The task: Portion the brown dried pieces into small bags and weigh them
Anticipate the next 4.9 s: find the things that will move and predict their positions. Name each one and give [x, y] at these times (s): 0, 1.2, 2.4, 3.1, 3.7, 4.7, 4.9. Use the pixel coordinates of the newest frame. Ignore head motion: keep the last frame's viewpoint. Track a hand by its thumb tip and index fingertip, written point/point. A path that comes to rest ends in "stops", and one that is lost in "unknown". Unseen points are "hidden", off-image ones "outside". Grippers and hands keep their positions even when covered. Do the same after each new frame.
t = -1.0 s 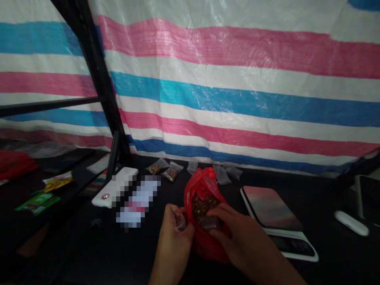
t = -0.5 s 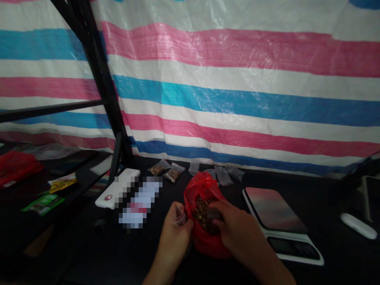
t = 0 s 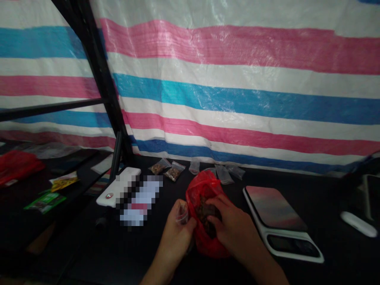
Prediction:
small clear zip bag: [182, 215] [189, 219] hidden [184, 209] [191, 217] [210, 218] [259, 203]
small clear plastic scoop cup: [210, 211] [197, 218] [215, 208] [210, 207] [199, 209] [214, 210] [217, 210]
left hand: [197, 217]/[191, 216] [196, 220]/[193, 206] unknown
right hand: [213, 217]/[205, 209] [208, 220]/[187, 211] [221, 213]/[212, 206] [214, 210]/[206, 202] [208, 211]/[193, 201] [227, 204]/[224, 204] [271, 190]/[272, 178]

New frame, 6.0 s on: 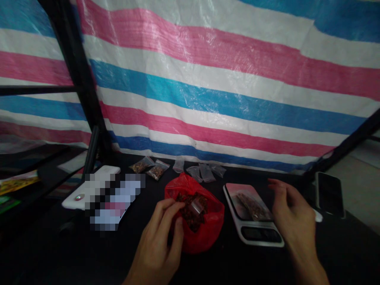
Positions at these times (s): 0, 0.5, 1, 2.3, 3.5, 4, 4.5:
small clear zip bag: [250, 206] [246, 202] [248, 199] [197, 206] [186, 212] [191, 204] [244, 195]
left hand: [178, 219]/[186, 205] [178, 218]/[186, 206] [176, 218]/[185, 207] [168, 213]/[178, 218] [171, 208]/[180, 206] [171, 199]/[175, 200] [171, 207]/[174, 207]
right hand: [277, 185]/[268, 181] [247, 191]/[253, 187] [244, 194]/[243, 184] [197, 208]/[190, 197] [198, 201]/[200, 193] [196, 198]/[197, 193] [248, 188]/[244, 185]

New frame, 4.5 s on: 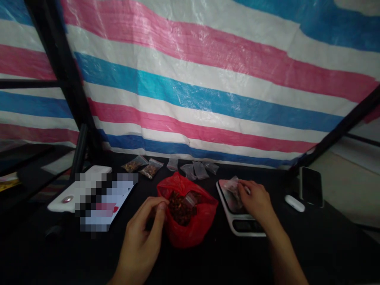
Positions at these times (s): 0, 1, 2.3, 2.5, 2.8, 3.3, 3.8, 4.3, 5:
small clear zip bag: [236, 191] [239, 193] [197, 205] [195, 205] [197, 205] [228, 194] [239, 195] stops
left hand: [165, 205]/[168, 205] [161, 210]/[165, 210] [153, 209]/[161, 211] [153, 209]/[160, 210] [153, 208]/[161, 212] [153, 210]/[160, 211] [156, 209]/[162, 212] [154, 210]/[160, 211] [176, 220]/[181, 227]
right hand: [239, 184]/[236, 181] [271, 184]/[256, 180] [194, 207]/[187, 196] [194, 206]/[186, 194] [193, 205]/[187, 191] [233, 187]/[230, 181] [253, 188]/[247, 182] [260, 188]/[253, 184] [238, 190]/[238, 182]

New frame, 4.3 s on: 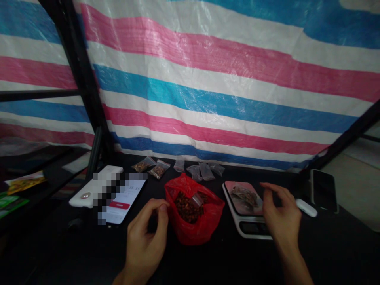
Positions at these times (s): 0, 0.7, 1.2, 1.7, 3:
small clear zip bag: [245, 196] [245, 195] [227, 202] [212, 207] [245, 195]
left hand: [164, 206]/[170, 208] [183, 218]/[189, 225] [186, 219]/[192, 225] [183, 217]/[189, 222] [183, 219]/[189, 223]
right hand: [267, 189]/[260, 185] [245, 191]/[245, 184] [224, 200]/[219, 193] [209, 208]/[202, 197] [269, 189]/[264, 184]

